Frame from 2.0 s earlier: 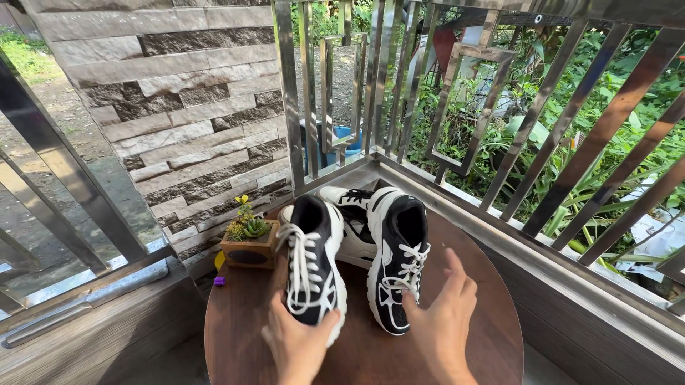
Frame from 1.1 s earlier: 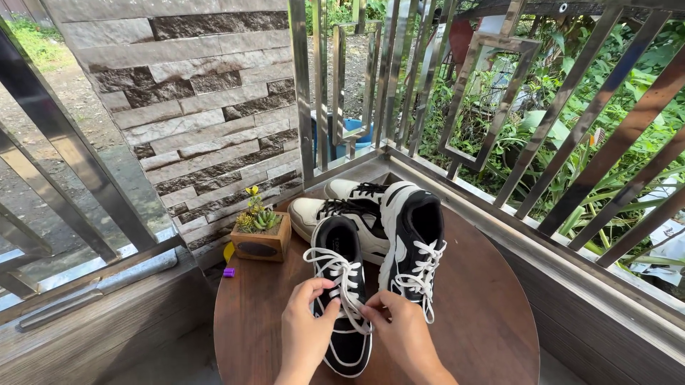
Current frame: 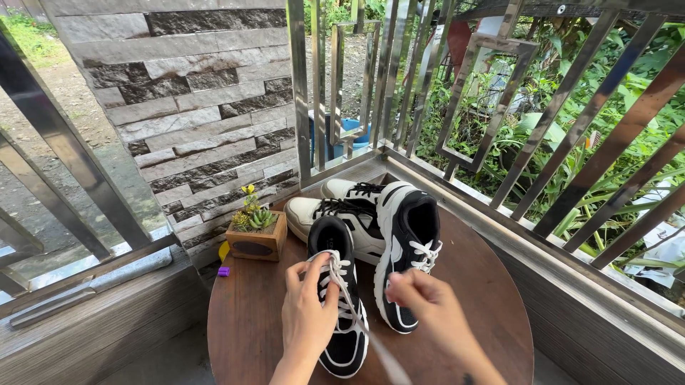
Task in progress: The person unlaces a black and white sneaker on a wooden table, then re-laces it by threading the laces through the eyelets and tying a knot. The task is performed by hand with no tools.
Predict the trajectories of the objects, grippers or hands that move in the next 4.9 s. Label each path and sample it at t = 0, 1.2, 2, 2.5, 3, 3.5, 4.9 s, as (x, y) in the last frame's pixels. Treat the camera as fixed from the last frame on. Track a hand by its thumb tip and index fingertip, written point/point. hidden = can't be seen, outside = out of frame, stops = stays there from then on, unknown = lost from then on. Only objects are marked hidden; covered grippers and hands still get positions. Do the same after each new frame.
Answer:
black and white sneaker: (339, 294) (336, 289) (352, 294) (352, 294) (351, 295) (354, 296) (368, 290)
black and white sneaker: (406, 255) (406, 255) (406, 255) (406, 255) (449, 275) (443, 289) (443, 289)
white shoelace: (342, 291) (332, 292) (356, 284) (322, 297) (351, 298) (351, 298) (362, 289)
left hand: (335, 282)/(326, 253) (313, 275)/(310, 248) (297, 252)/(306, 252) (279, 262)/(259, 250) (332, 279)/(335, 250) (347, 274)/(342, 270) (349, 258)/(343, 248)
right hand: (397, 280)/(392, 290) (345, 279)/(341, 248) (390, 274)/(402, 273) (424, 255)/(446, 236) (438, 264)/(474, 259) (380, 276)/(381, 256) (367, 289)/(375, 248)

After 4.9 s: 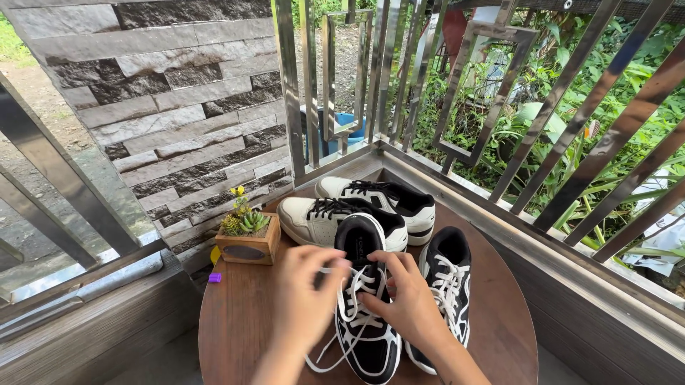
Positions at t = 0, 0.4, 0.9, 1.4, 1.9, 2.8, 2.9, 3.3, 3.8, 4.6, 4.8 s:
black and white sneaker: (364, 299) (364, 300) (361, 299) (360, 304) (357, 304) (373, 306) (373, 305) (354, 304) (348, 293) (331, 287) (344, 289)
white shoelace: (358, 299) (356, 291) (364, 312) (319, 295) (355, 301) (370, 313) (370, 322) (362, 309) (367, 280) (367, 278) (365, 286)
left hand: (343, 268)/(336, 256) (337, 257)/(343, 262) (364, 281)/(361, 272) (211, 244)/(219, 244) (346, 295)/(346, 258) (362, 302)/(357, 268) (369, 302)/(358, 260) (368, 307)/(312, 235) (361, 292)/(310, 235) (343, 284)/(289, 233) (355, 289)/(302, 233)
right hand: (363, 299)/(370, 254) (361, 302)/(371, 258) (364, 301)/(373, 260) (361, 301)/(374, 262) (357, 297)/(357, 273) (371, 278)/(371, 263) (369, 283)/(367, 271) (365, 280)/(364, 275) (448, 244)/(447, 239) (487, 236)/(491, 236) (417, 256)/(416, 237)

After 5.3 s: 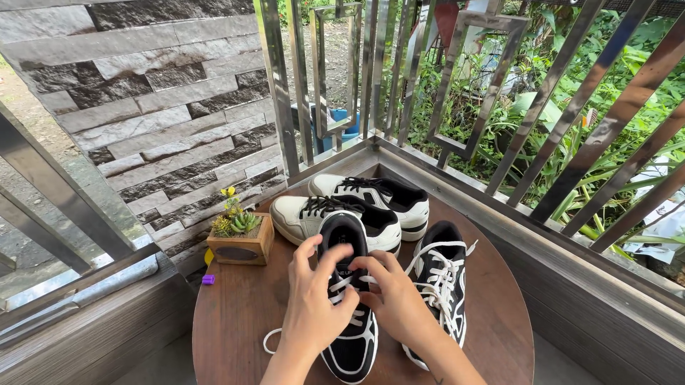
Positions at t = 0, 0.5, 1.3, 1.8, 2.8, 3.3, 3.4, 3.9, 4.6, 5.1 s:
white shoelace: (348, 291) (345, 299) (338, 295) (346, 298) (342, 301) (334, 297) (334, 297) (338, 307) (355, 292) (373, 294)
left hand: (349, 291)/(346, 251) (343, 284)/(343, 277) (324, 266)/(324, 266) (348, 281)/(345, 278) (344, 273)/(342, 271) (290, 248)/(297, 256) (288, 249)/(296, 257) (324, 293)/(312, 241) (360, 305)/(341, 247) (365, 311)/(348, 250)
right hand: (357, 297)/(353, 268) (346, 306)/(352, 265) (344, 306)/(354, 263) (345, 304)/(353, 260) (344, 305)/(352, 257) (345, 306)/(352, 259) (345, 306)/(352, 260) (341, 291)/(348, 258) (389, 266)/(387, 271) (433, 249)/(438, 255)

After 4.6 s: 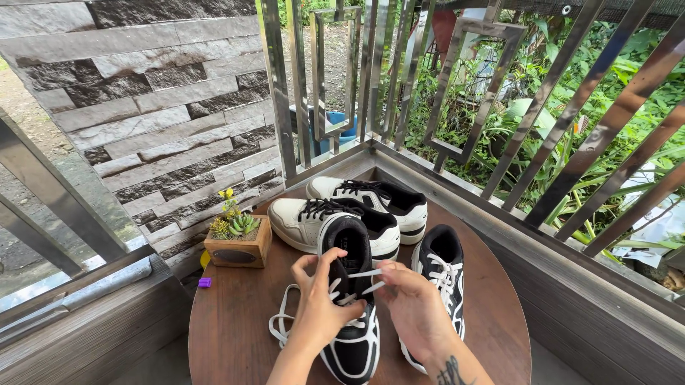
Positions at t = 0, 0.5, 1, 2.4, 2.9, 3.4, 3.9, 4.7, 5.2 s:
white shoelace: (356, 294) (374, 296) (366, 313) (362, 314) (353, 321) (341, 309) (337, 302) (333, 303) (338, 308)
left hand: (361, 307)/(342, 249) (366, 313)/(349, 252) (360, 322)/(357, 258) (347, 303)/(351, 281) (354, 308)/(350, 303) (334, 300)/(338, 283) (321, 273)/(326, 272) (315, 269)/(311, 264) (330, 284)/(334, 273)
right hand: (391, 268)/(388, 273) (434, 251)/(439, 258) (373, 285)/(373, 282) (404, 283)/(396, 257) (361, 286)/(355, 272) (380, 284)/(361, 262) (342, 322)/(363, 258) (345, 325)/(358, 256) (344, 326)/(356, 257)

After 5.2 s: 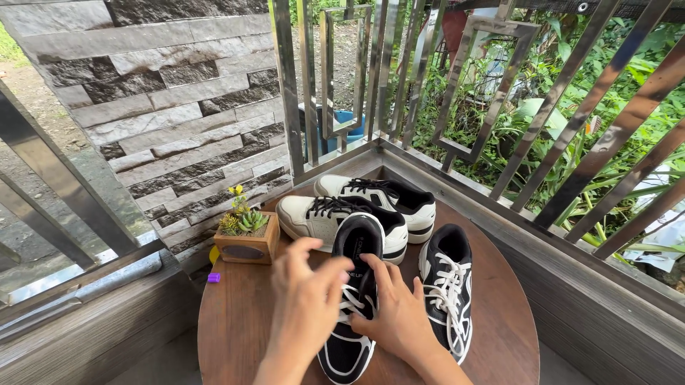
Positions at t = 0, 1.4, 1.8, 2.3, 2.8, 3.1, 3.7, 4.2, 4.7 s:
white shoelace: (349, 303) (354, 315) (333, 300) (347, 313) (358, 305) (362, 308) (356, 309) (372, 312) (358, 316)
left hand: (341, 279)/(344, 268) (366, 298)/(358, 294) (313, 260)/(305, 244) (353, 344)/(350, 249) (356, 347)/(347, 250) (357, 345)/(352, 253) (350, 340)/(346, 250) (364, 324)/(365, 278) (350, 307)/(353, 302)
right hand: (353, 321)/(366, 253) (363, 321)/(370, 252) (350, 316)/(357, 257) (349, 303)/(348, 292) (473, 242)/(458, 254) (452, 249)/(450, 245) (385, 278)/(385, 275) (452, 250)/(457, 247) (354, 341)/(354, 269)

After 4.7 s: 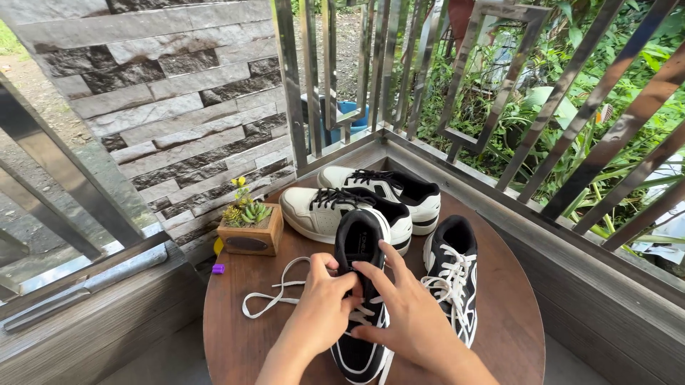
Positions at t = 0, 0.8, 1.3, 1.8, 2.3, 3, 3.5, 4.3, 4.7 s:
black and white sneaker: (361, 295) (361, 297) (342, 290) (346, 292) (345, 292) (346, 291) (347, 293) (343, 289) (353, 287)
white shoelace: (361, 310) (368, 310) (324, 294) (344, 308) (328, 303) (318, 291) (334, 302) (322, 301) (338, 298)
left hand: (353, 301)/(356, 296) (362, 300)/(361, 288) (277, 254)/(281, 254) (343, 285)/(344, 284) (302, 251)/(301, 250) (252, 239)/(256, 245) (337, 304)/(324, 293) (329, 321)/(317, 259) (348, 326)/(314, 262)
right hand: (357, 336)/(357, 263) (370, 336)/(360, 266) (370, 330)/(358, 267) (361, 329)/(358, 270) (369, 331)/(359, 271) (376, 328)/(360, 271) (374, 301)/(360, 272) (339, 298)/(335, 289) (375, 279)/(373, 286)

